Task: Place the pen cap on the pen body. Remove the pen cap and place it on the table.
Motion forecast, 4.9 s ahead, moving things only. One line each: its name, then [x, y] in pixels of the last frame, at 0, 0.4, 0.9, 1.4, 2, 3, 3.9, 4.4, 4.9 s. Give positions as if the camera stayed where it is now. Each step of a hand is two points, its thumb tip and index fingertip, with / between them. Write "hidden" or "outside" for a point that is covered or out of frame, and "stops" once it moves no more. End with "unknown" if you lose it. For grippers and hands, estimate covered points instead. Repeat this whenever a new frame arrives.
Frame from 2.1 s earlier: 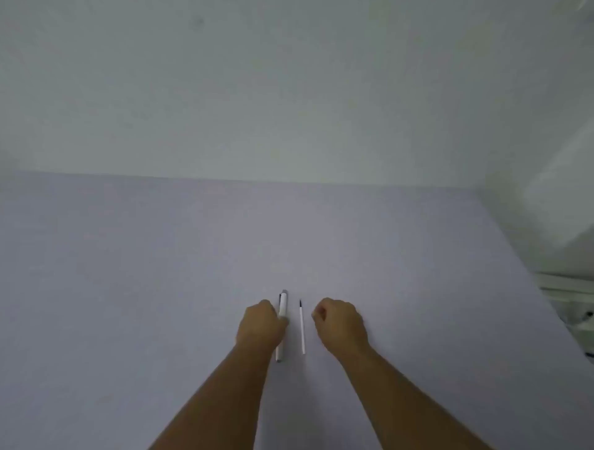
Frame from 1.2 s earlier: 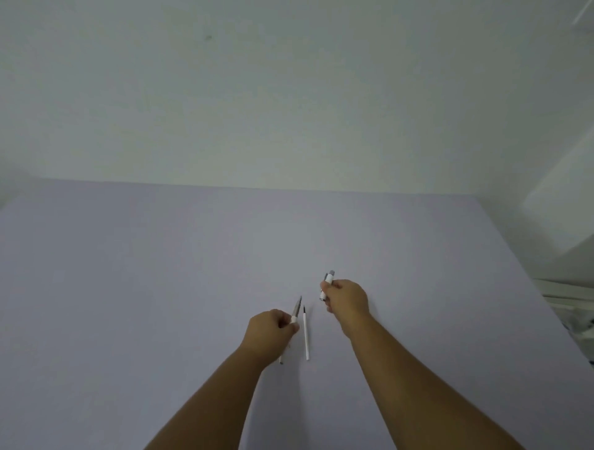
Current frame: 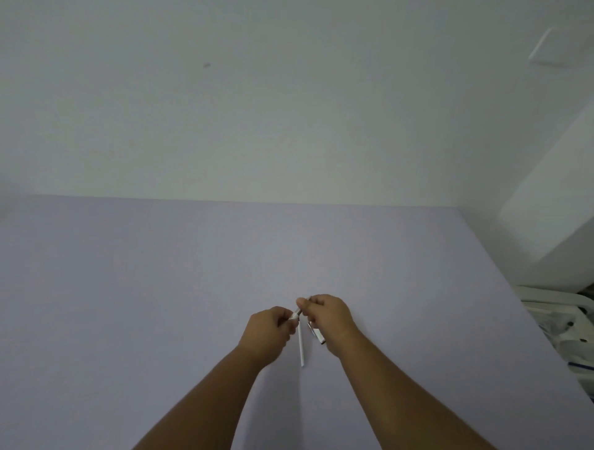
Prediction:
white pen barrel: [292, 318] [297, 314] [300, 309] [302, 310] [301, 311] [301, 312] [286, 315] [288, 327] [293, 329]
silver pen tip section: [300, 311] [305, 308] [310, 304] [311, 308] [311, 309] [311, 308] [334, 289] [325, 327] [328, 330]
clear ink refill with dark tip: hidden hidden hidden hidden hidden hidden [297, 302] [298, 318] [303, 321]
left hand: [293, 316]/[295, 321] [298, 312]/[302, 319] [298, 306]/[300, 312] [300, 306]/[302, 313] [300, 309]/[302, 316] [299, 309]/[300, 317] [286, 312]/[297, 310] [288, 326]/[297, 323] [293, 328]/[302, 324]
right hand: [298, 298]/[301, 313] [303, 297]/[304, 309] [304, 297]/[305, 296] [308, 298]/[310, 301] [307, 299]/[308, 307] [310, 302]/[308, 299] [332, 292]/[330, 284] [330, 329]/[325, 327] [330, 323]/[328, 318]

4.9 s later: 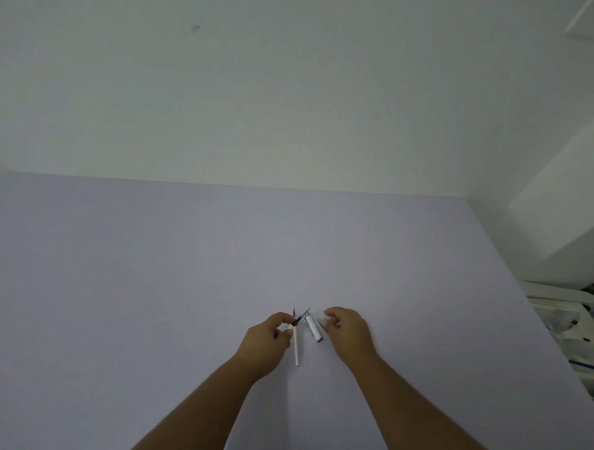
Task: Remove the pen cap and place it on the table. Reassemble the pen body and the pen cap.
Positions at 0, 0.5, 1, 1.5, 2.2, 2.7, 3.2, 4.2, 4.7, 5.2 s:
white pen barrel: [288, 328] [290, 322] [282, 330] [272, 329] [274, 333] [286, 329] [291, 326] [286, 325] [293, 323] [297, 323]
silver pen tip section: [323, 326] [323, 326] [323, 326] [323, 326] [323, 326] [323, 326] [323, 326] [320, 284] [313, 300] [310, 313]
white ink refill: [296, 339] [296, 339] [296, 339] [296, 339] [298, 307] [299, 317] [302, 314] [297, 313] [302, 315] hidden
clear ink refill with dark tip: [299, 319] [338, 292] [338, 338] hidden hidden hidden hidden [337, 340] stops
left hand: [288, 326]/[298, 323] [292, 318]/[297, 314] [281, 332]/[286, 328] [271, 331]/[275, 326] [274, 331]/[277, 329] [288, 330]/[290, 329] [290, 328]/[300, 319] [285, 326]/[295, 318] [292, 327]/[301, 318] [297, 329]/[296, 329]
right hand: [327, 320]/[325, 314] [337, 291]/[332, 294] [333, 323]/[336, 326] [308, 315]/[311, 321] [303, 303]/[299, 307] [302, 314]/[300, 321] [313, 292]/[312, 299] [321, 278]/[320, 282] [313, 293]/[314, 294] [304, 301]/[309, 311]

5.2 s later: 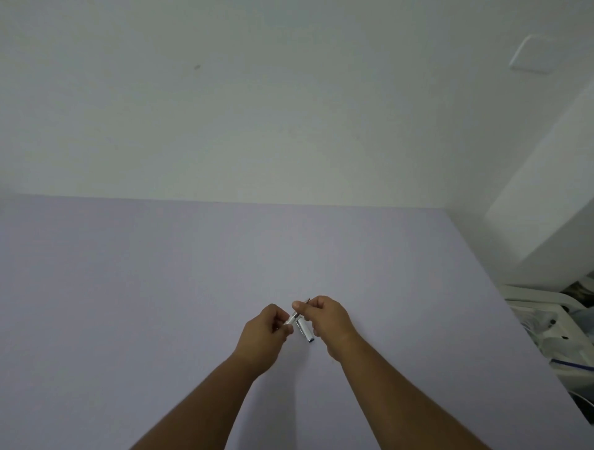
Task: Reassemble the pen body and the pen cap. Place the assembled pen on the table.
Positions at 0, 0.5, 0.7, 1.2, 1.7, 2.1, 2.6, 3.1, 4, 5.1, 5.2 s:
white pen barrel: [289, 321] [289, 323] [292, 324] [294, 320] [297, 317] [300, 317] [301, 317] [300, 317] [269, 332] [275, 340] [276, 340]
white pen cap with clip: [305, 330] [305, 330] [305, 330] [305, 330] [305, 330] [305, 330] [305, 330] [305, 330] [301, 321] [288, 301] [289, 300]
silver pen tip section: [300, 311] [300, 312] [302, 314] [304, 312] [308, 307] [312, 307] [313, 306] [313, 307] [274, 301] hidden hidden
left hand: [289, 326]/[288, 326] [291, 324]/[291, 327] [292, 325]/[293, 327] [294, 321]/[294, 324] [297, 318]/[296, 320] [300, 317]/[299, 320] [300, 317]/[299, 321] [297, 318]/[297, 323] [273, 324]/[275, 318] [283, 333]/[284, 327] [283, 334]/[284, 328]
right hand: [294, 300]/[300, 310] [298, 301]/[296, 309] [298, 298]/[304, 315] [299, 301]/[302, 310] [303, 297]/[303, 305] [305, 297]/[307, 306] [307, 299]/[305, 303] [302, 301]/[303, 308] [302, 313]/[307, 317] [285, 298]/[284, 300] [286, 298]/[285, 301]

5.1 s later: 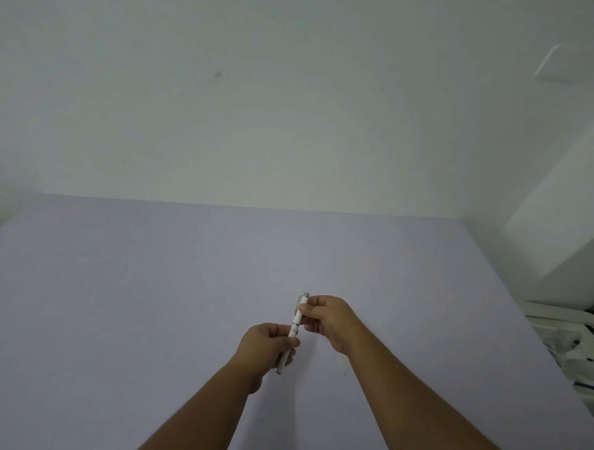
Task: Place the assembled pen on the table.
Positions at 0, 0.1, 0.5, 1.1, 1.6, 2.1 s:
clear ink refill with dark tip: hidden hidden hidden [331, 339] [319, 336] [318, 335]
right hand: [298, 306]/[296, 308] [299, 307]/[297, 309] [303, 307]/[302, 310] [334, 345]/[336, 343] [322, 340]/[321, 339] [318, 339]/[320, 341]

